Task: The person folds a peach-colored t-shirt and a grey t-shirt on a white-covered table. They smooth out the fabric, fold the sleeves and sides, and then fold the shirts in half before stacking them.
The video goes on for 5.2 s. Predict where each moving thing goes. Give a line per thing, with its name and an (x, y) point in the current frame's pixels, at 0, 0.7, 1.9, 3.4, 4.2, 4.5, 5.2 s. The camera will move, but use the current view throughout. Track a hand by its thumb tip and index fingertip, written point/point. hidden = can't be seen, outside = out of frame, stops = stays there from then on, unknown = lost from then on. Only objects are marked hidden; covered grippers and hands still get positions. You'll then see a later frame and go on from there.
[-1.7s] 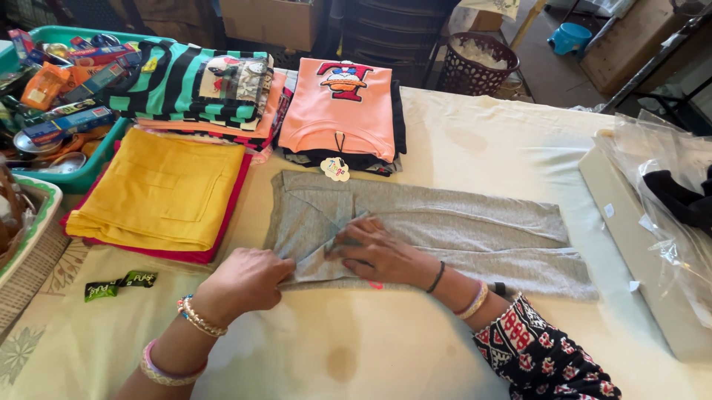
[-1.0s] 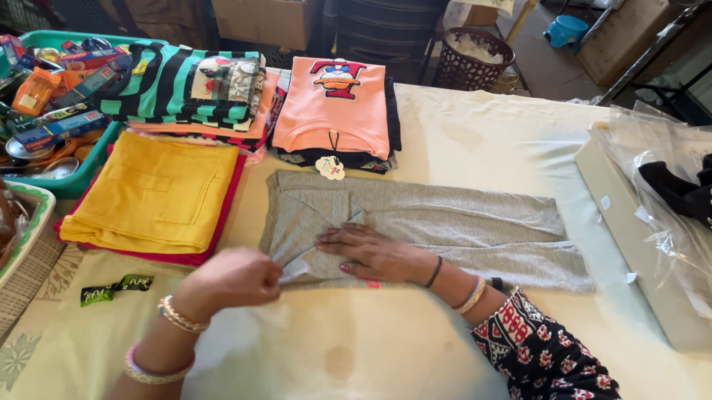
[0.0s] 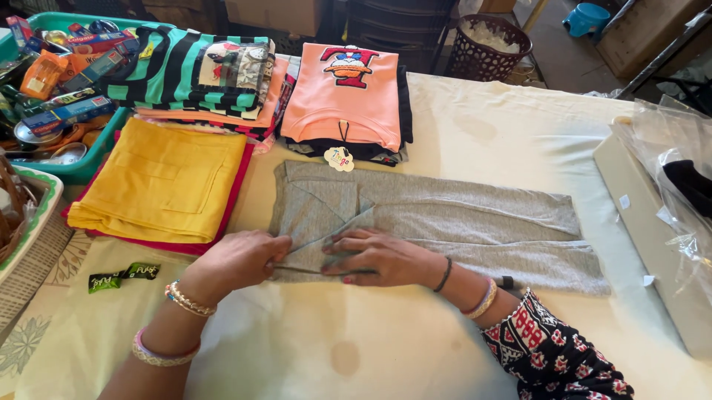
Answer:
grey t-shirt with printed lettering: (434, 227) (434, 228) (433, 225) (419, 228) (411, 236) (402, 235) (400, 230)
left hand: (268, 265)/(273, 256) (273, 257)/(272, 245) (276, 256)/(286, 240) (272, 213)/(272, 207) (286, 182)/(297, 176) (302, 186)/(301, 178) (322, 210)/(318, 172)
right hand: (345, 283)/(326, 272) (336, 276)/(320, 255) (355, 233)/(359, 220) (392, 215)/(402, 209) (402, 202)/(404, 198) (406, 193)/(412, 185) (510, 197)/(527, 178)

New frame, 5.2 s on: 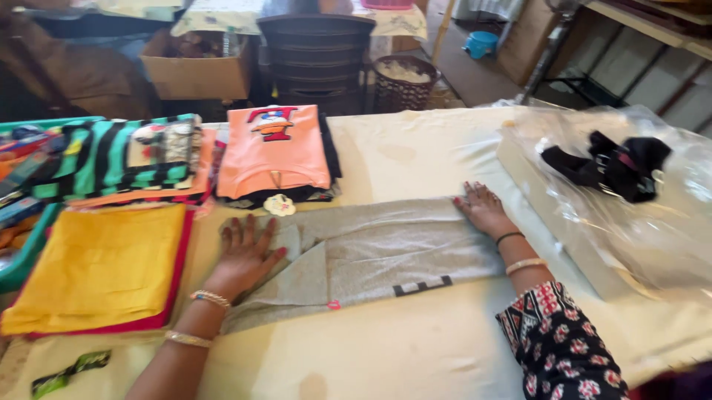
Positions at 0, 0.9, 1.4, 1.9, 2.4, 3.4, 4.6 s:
grey t-shirt with printed lettering: (362, 256) (366, 257) (336, 266) (331, 267) (331, 258) (332, 263) (292, 262)
left hand: (282, 255)/(271, 219) (364, 233)/(358, 221) (385, 224)/(378, 208) (405, 244)/(395, 221) (413, 247)/(403, 207) (431, 288)/(417, 254) (258, 272)/(261, 225)
right hand: (453, 202)/(464, 182) (480, 206)/(484, 187) (399, 206)/(396, 194) (416, 222)/(417, 202) (417, 219)/(420, 199) (422, 230)/(426, 207) (324, 221)/(313, 209)

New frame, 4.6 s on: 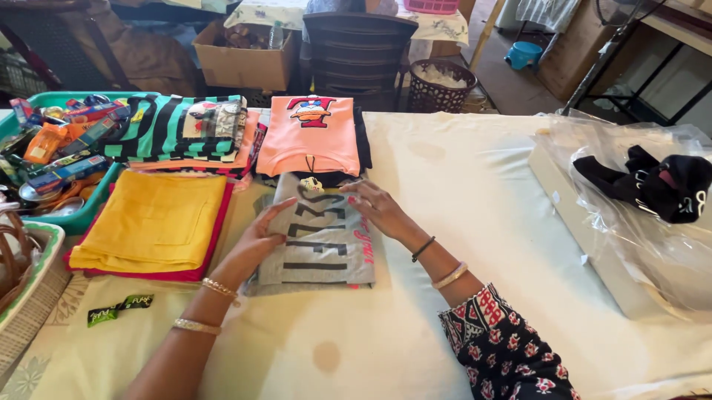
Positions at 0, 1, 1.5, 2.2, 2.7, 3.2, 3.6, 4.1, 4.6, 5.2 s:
grey t-shirt with printed lettering: (316, 236) (308, 239) (314, 245) (312, 243) (315, 245) (309, 244) (317, 249) (326, 236) (342, 269) (337, 269)
left hand: (284, 241)/(290, 199) (279, 230)/(278, 228) (316, 231)/(313, 204) (300, 231)/(278, 203) (279, 303)/(289, 258) (266, 292)/(286, 267) (262, 226)/(268, 203) (263, 214)/(273, 197) (275, 213)/(270, 199) (312, 243)/(310, 228)
right hand: (349, 200)/(340, 189) (310, 292)/(290, 253) (325, 240)/(324, 216) (340, 276)/(328, 241) (368, 261)/(343, 242) (358, 255)/(344, 244) (384, 215)/(368, 214) (388, 230)/(381, 194) (390, 211)/(391, 185) (339, 279)/(334, 237)

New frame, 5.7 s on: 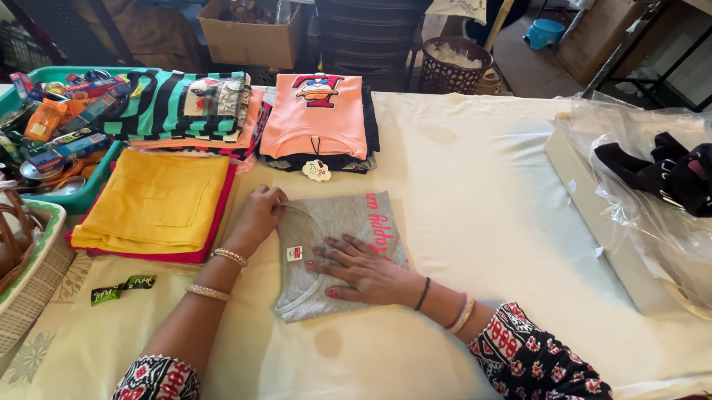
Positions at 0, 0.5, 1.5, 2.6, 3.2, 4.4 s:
grey t-shirt with printed lettering: (340, 253) (339, 252) (345, 254) (353, 224) (351, 155) (318, 106)
left hand: (280, 206)/(282, 199) (297, 317)/(280, 306) (330, 219)/(332, 202) (318, 218)/(344, 192) (311, 165)/(330, 124) (327, 117)/(312, 90)
right hand: (331, 296)/(309, 266) (352, 245)/(353, 230) (383, 264)/(368, 209) (391, 223)/(414, 179) (399, 170)/(389, 146) (349, 136)/(348, 123)

